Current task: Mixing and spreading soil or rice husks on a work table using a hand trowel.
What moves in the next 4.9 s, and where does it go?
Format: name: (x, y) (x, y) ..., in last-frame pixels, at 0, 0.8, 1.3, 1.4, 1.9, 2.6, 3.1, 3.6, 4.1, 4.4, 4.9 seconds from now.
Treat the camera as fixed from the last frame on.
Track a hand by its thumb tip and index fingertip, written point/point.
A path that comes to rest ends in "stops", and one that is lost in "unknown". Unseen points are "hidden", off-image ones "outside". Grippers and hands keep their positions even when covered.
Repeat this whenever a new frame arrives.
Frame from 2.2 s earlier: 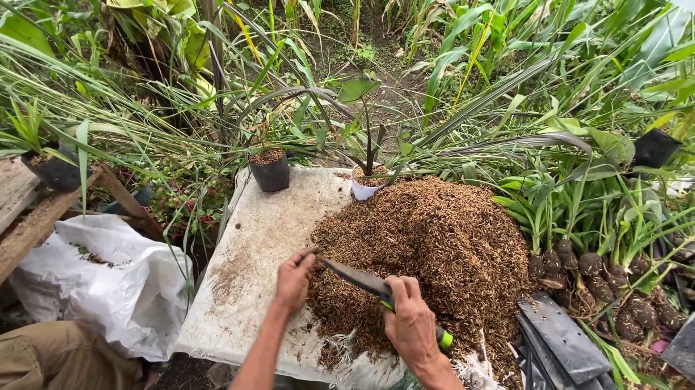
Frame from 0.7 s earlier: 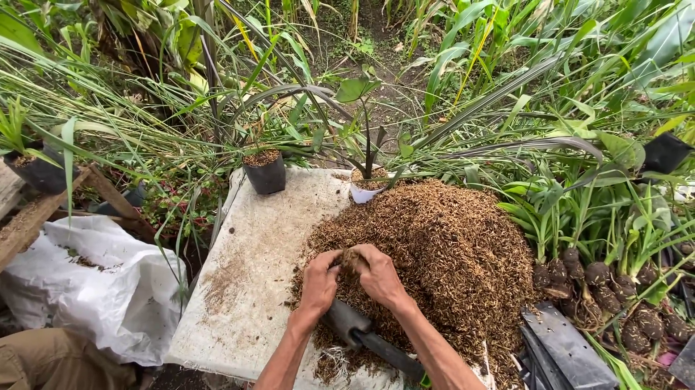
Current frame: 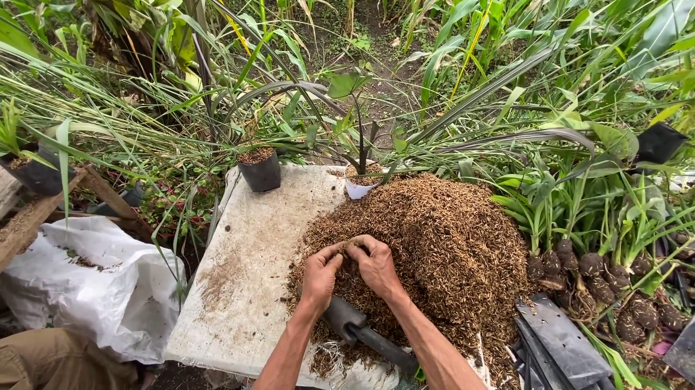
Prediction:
brown soil clump: (345, 250) (331, 260) (350, 258) (349, 259) (355, 265) (337, 265) (342, 254) (322, 252) (334, 255) stops
left hand: (339, 258)/(345, 246) (330, 254)/(335, 249) (351, 270)/(350, 253) (353, 269)/(351, 255) (353, 271)/(355, 260) (342, 265)/(347, 255) (339, 266)/(341, 249) (323, 272)/(314, 238) (339, 259)/(344, 264) (339, 261)/(342, 252) (328, 268)/(330, 243)
right hand: (349, 249)/(346, 246) (353, 289)/(347, 269) (357, 248)/(359, 265) (353, 248)/(356, 266) (357, 262)/(355, 261) (368, 282)/(357, 277) (344, 259)/(350, 261) (322, 252)/(323, 241) (329, 242)/(340, 250) (338, 252)/(340, 250) (346, 244)/(349, 247)

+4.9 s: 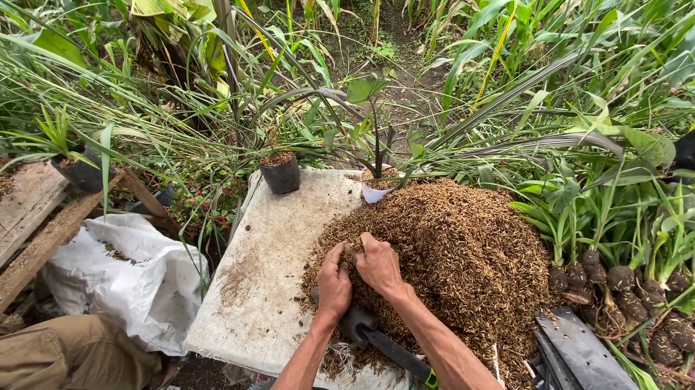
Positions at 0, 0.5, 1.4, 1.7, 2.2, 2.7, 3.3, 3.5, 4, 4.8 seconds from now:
black hand trowel with green accents: (372, 336) (372, 336) (372, 336) (372, 336) (372, 336) (372, 336) (372, 336) (372, 336) (373, 316) (278, 287)
left hand: (341, 269)/(344, 244) (340, 269)/(344, 245) (339, 269)/(337, 241) (339, 270)/(343, 242) (343, 268)/(350, 245) (286, 250)/(305, 226) (314, 247)/(336, 232) (336, 251)/(339, 253) (302, 268)/(293, 260) (261, 292)/(243, 281)
right hand: (359, 246)/(362, 249) (364, 247)/(364, 252) (365, 245)/(356, 247) (399, 245)/(388, 238) (371, 244)/(375, 247) (359, 266)/(345, 246) (350, 281)/(341, 255) (369, 285)/(368, 267) (388, 342)/(389, 331) (277, 294)/(276, 305)

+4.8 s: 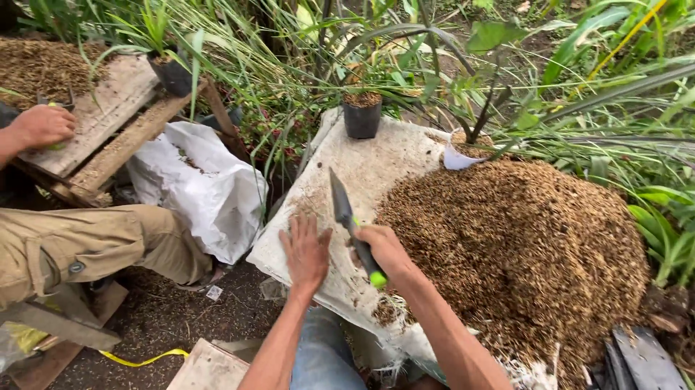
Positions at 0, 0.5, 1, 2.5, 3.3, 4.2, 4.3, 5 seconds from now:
black hand trowel with green accents: (354, 229) (350, 203) (432, 221) (484, 327) (390, 241) (482, 277) (499, 288) (490, 298)
left hand: (331, 228)/(314, 214) (325, 226)/(314, 216) (326, 229)/(314, 217) (422, 206)/(415, 192) (356, 213)/(349, 203) (379, 215)/(370, 196) (409, 224)/(396, 206) (445, 245)/(424, 211)
right hand: (356, 235)/(351, 245) (353, 203)/(345, 210) (435, 234)/(421, 237) (485, 344)/(476, 359) (381, 239)/(381, 247) (496, 294)/(466, 279) (514, 307)/(484, 292) (481, 328)/(498, 305)

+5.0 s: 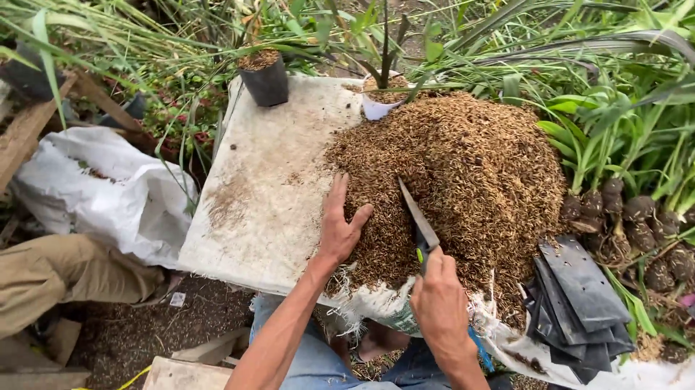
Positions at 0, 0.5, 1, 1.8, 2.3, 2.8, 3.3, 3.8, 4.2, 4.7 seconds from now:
black hand trowel with green accents: (428, 245) (437, 211) (441, 247) (404, 296) (421, 234) (342, 326) (349, 241) (413, 255) (434, 244) (418, 174)
left hand: (368, 207)/(346, 173) (360, 193)/(339, 167) (345, 194)/(336, 171) (345, 222)/(338, 189) (343, 217)/(332, 188) (279, 176)/(301, 167) (304, 172)/(307, 162) (340, 149)/(339, 137) (354, 165)/(360, 151) (357, 139)/(357, 119)
right hand: (422, 277)/(436, 250) (434, 241)/(443, 214) (447, 276)/(444, 260) (402, 303)/(401, 317) (421, 258)/(425, 247) (348, 337)/(346, 355) (355, 246)/(345, 255) (427, 266)/(416, 275) (418, 269)/(432, 245) (417, 191)/(425, 169)

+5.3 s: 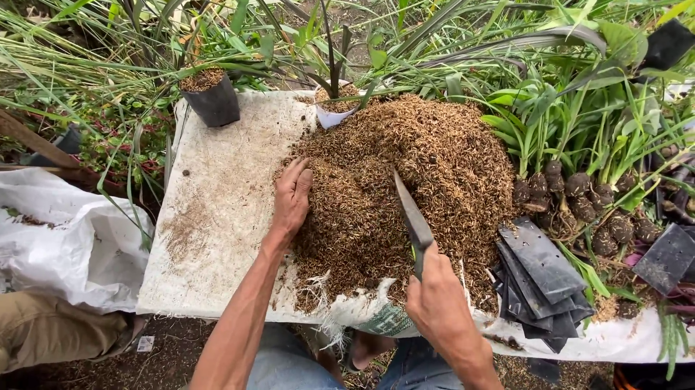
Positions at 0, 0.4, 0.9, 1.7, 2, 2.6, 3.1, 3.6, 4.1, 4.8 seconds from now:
black hand trowel with green accents: (421, 243) (403, 229) (402, 242) (398, 241) (397, 242) (397, 240) (394, 240) (396, 241) stops
left hand: (307, 174)/(308, 158) (310, 164)/(312, 151) (293, 198)/(289, 187) (282, 204)/(285, 196) (283, 213)/(287, 204) (298, 186)/(303, 183) (334, 187)/(329, 177) (347, 184)/(333, 186) (334, 179)/(330, 180) (376, 295)/(372, 282)
right hand: (416, 275)/(423, 242) (404, 259)/(408, 223) (394, 260)/(403, 248) (391, 259)/(396, 243) (389, 259)/(396, 242) (389, 259)/(396, 243) (389, 259)/(395, 244) (388, 260)/(395, 244) (389, 260)/(395, 244) (389, 258)/(398, 248)

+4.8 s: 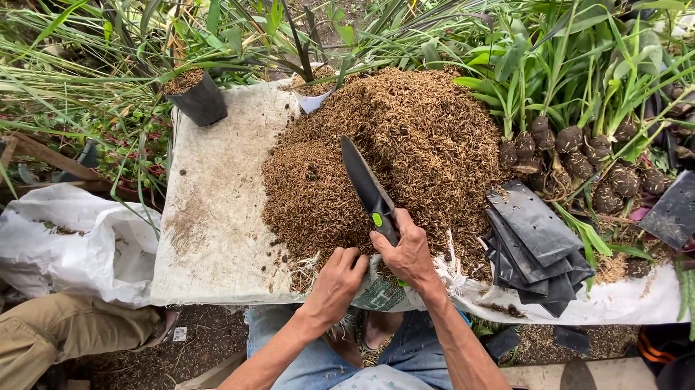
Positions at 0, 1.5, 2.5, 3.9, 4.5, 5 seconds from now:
black hand trowel with green accents: (382, 218) (381, 216) (380, 217) (406, 237) (366, 182) (396, 255)
left hand: (367, 270)/(362, 258) (325, 172)/(320, 173) (346, 204)/(341, 189) (317, 225)/(286, 188) (315, 228)/(281, 186) (356, 257)/(338, 211)
right hand: (374, 232)/(383, 222) (372, 234)/(381, 219) (373, 234)/(381, 219) (395, 263)/(405, 241) (368, 201)/(370, 170) (384, 283)/(393, 268)

